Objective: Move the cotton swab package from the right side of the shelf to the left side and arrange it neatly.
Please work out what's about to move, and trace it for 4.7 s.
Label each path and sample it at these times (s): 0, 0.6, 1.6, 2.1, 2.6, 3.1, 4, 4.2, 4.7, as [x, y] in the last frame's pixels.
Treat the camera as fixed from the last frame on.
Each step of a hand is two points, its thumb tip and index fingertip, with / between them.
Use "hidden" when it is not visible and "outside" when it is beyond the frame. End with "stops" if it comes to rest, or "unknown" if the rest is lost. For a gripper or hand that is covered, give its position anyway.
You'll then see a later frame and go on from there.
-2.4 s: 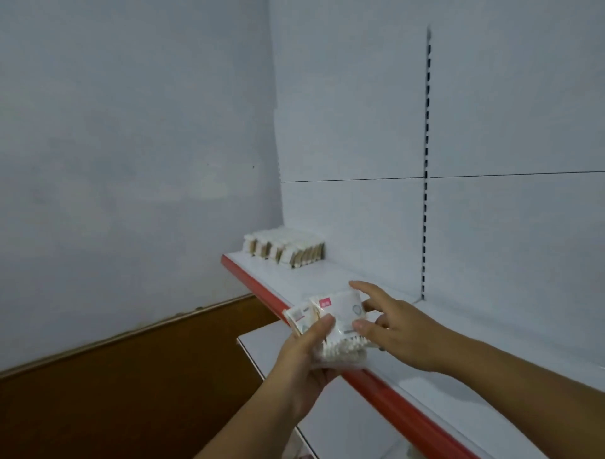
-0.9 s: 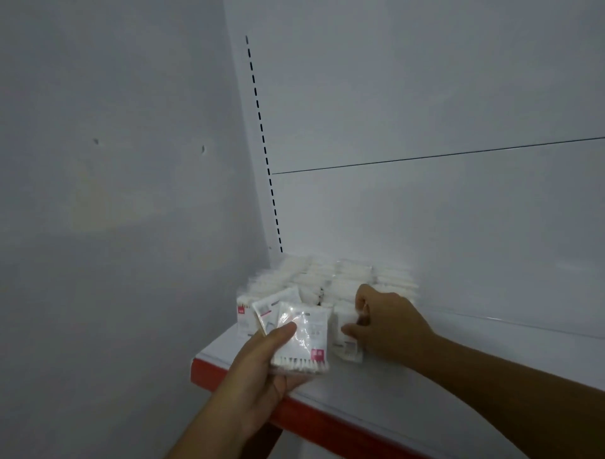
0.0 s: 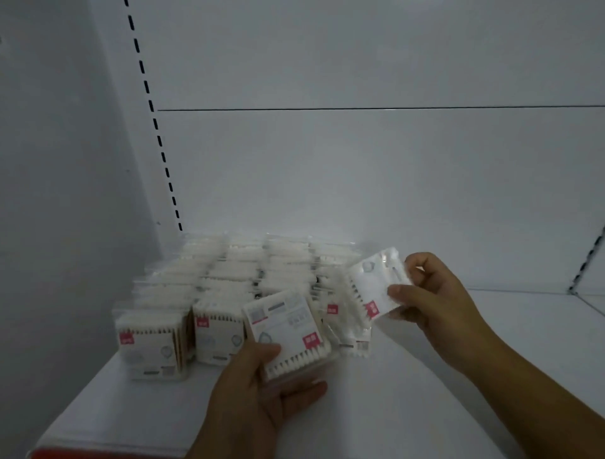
cotton swab pack with red logo: [380, 284] [393, 290] [346, 344] [340, 348] [340, 348] hidden hidden hidden hidden
cotton swab pack with red logo: [287, 336] [301, 345] [235, 363] [137, 362] [126, 368] hidden hidden hidden hidden
left hand: [284, 357]/[309, 328] [298, 381]/[318, 332] [223, 403]/[218, 331] [154, 346]/[165, 311] [215, 306]/[212, 276] outside unknown
right hand: [387, 292]/[397, 277] [376, 312]/[386, 270] [308, 292]/[313, 308] [221, 290]/[232, 290] [394, 296]/[396, 252] outside unknown

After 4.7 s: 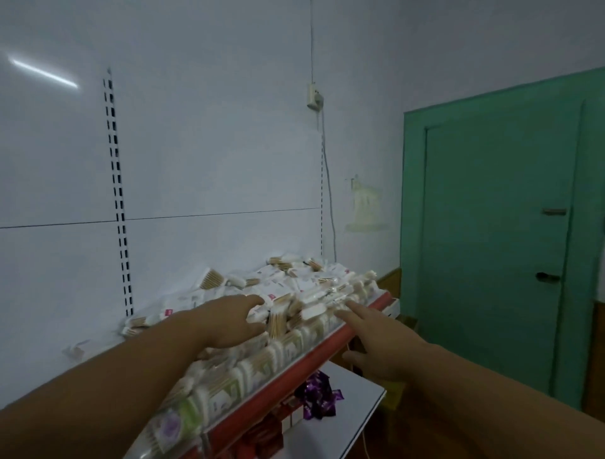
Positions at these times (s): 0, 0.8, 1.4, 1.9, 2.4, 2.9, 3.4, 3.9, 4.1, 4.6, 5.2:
cotton swab pack with red logo: hidden [274, 285] [269, 262] [278, 268] [278, 278] [203, 362] hidden hidden hidden hidden hidden
cotton swab pack with red logo: hidden [306, 298] [318, 294] [317, 294] [317, 290] [237, 337] hidden hidden hidden hidden hidden
cotton swab pack with red logo: hidden hidden [317, 277] [318, 274] [321, 272] [243, 308] hidden hidden hidden hidden hidden
left hand: [269, 324]/[266, 297] [277, 298]/[265, 284] [276, 276]/[261, 259] [288, 281]/[269, 272] [291, 283]/[273, 280] [201, 340]/[211, 347] unknown
right hand: [337, 351]/[330, 303] [307, 299]/[306, 275] [320, 290]/[318, 273] [322, 287]/[317, 271] [323, 279]/[320, 273] [257, 315]/[234, 314] unknown

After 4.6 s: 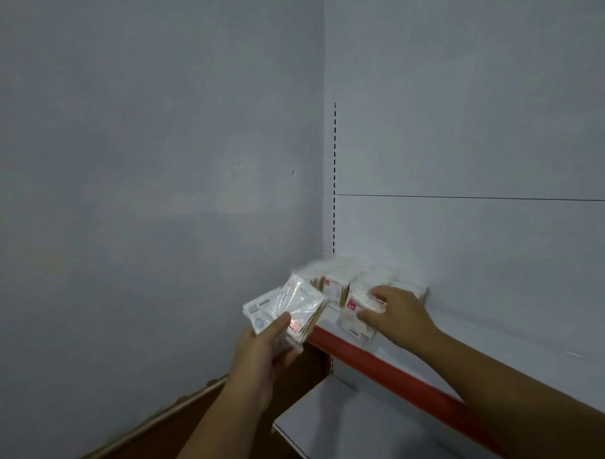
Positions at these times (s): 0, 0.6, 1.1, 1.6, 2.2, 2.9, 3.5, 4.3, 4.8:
cotton swab pack with red logo: [265, 315] [267, 280] [314, 264] [346, 268] [351, 306] stops
cotton swab pack with red logo: [299, 306] [290, 278] [339, 268] [391, 283] [373, 304] [369, 303] hidden hidden hidden
cotton swab pack with red logo: [360, 318] [329, 296] stops
left hand: [291, 319]/[285, 313] [281, 283]/[287, 280] [327, 272]/[331, 265] [342, 270]/[349, 265] [356, 313]/[373, 274] [357, 315]/[372, 279] [548, 323]/[566, 299] unknown
right hand: [356, 311]/[364, 299] [324, 286]/[335, 275] [334, 267]/[343, 249] [395, 289]/[404, 280] [372, 317]/[407, 285] [373, 322]/[386, 287] [597, 386]/outside unknown

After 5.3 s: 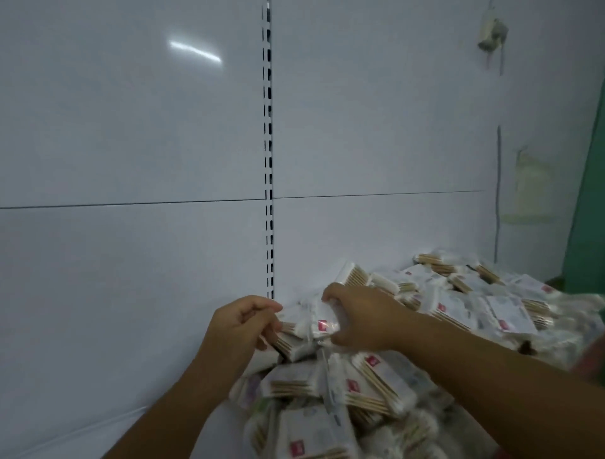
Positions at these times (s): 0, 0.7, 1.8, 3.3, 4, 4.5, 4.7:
cotton swab pack with red logo: [323, 318] [216, 302] [125, 262] hidden hidden hidden hidden
cotton swab pack with red logo: [294, 322] [288, 330] [177, 246] hidden hidden hidden hidden
left hand: [266, 314]/[280, 314] [215, 292]/[225, 291] [170, 262]/[164, 239] unknown
right hand: [326, 333]/[319, 293] [294, 339]/[288, 321] [242, 307]/[255, 310] unknown

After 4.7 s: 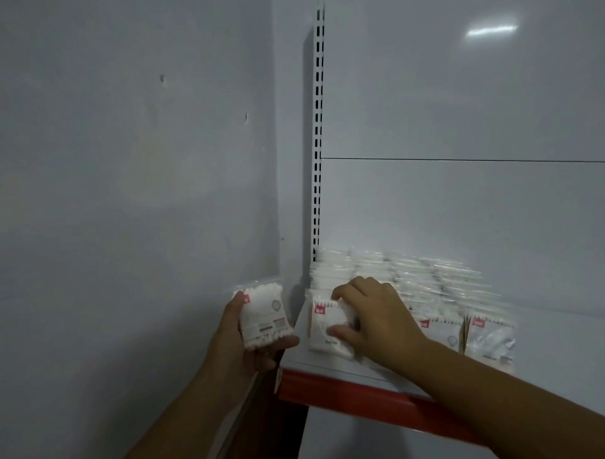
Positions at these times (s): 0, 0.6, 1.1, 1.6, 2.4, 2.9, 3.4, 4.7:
cotton swab pack with red logo: [263, 314] [436, 300] [440, 348] [440, 348] hidden hidden hidden hidden
left hand: [247, 292]/[278, 305] [409, 310]/[392, 278] [408, 351]/[387, 321] [396, 354]/[387, 317] outside outside outside unknown
right hand: [323, 330]/[327, 296] [421, 296]/[433, 277] [431, 339]/[433, 315] [431, 338]/[433, 315] outside unknown

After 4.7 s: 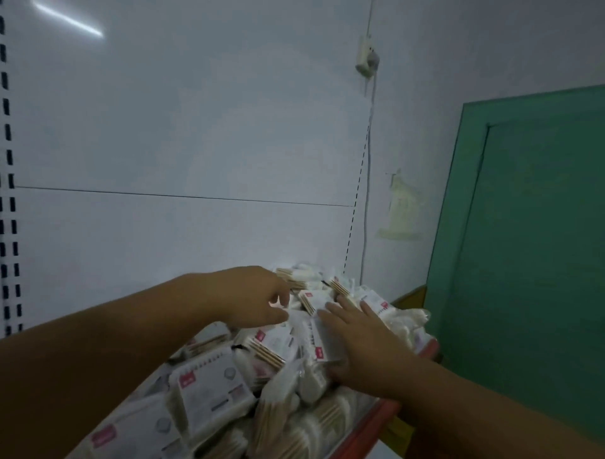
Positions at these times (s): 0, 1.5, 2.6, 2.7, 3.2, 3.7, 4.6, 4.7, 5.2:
left hand: [291, 309]/[288, 301] [199, 341]/[178, 326] unknown
right hand: [320, 361]/[314, 304] [219, 248]/[217, 257] unknown

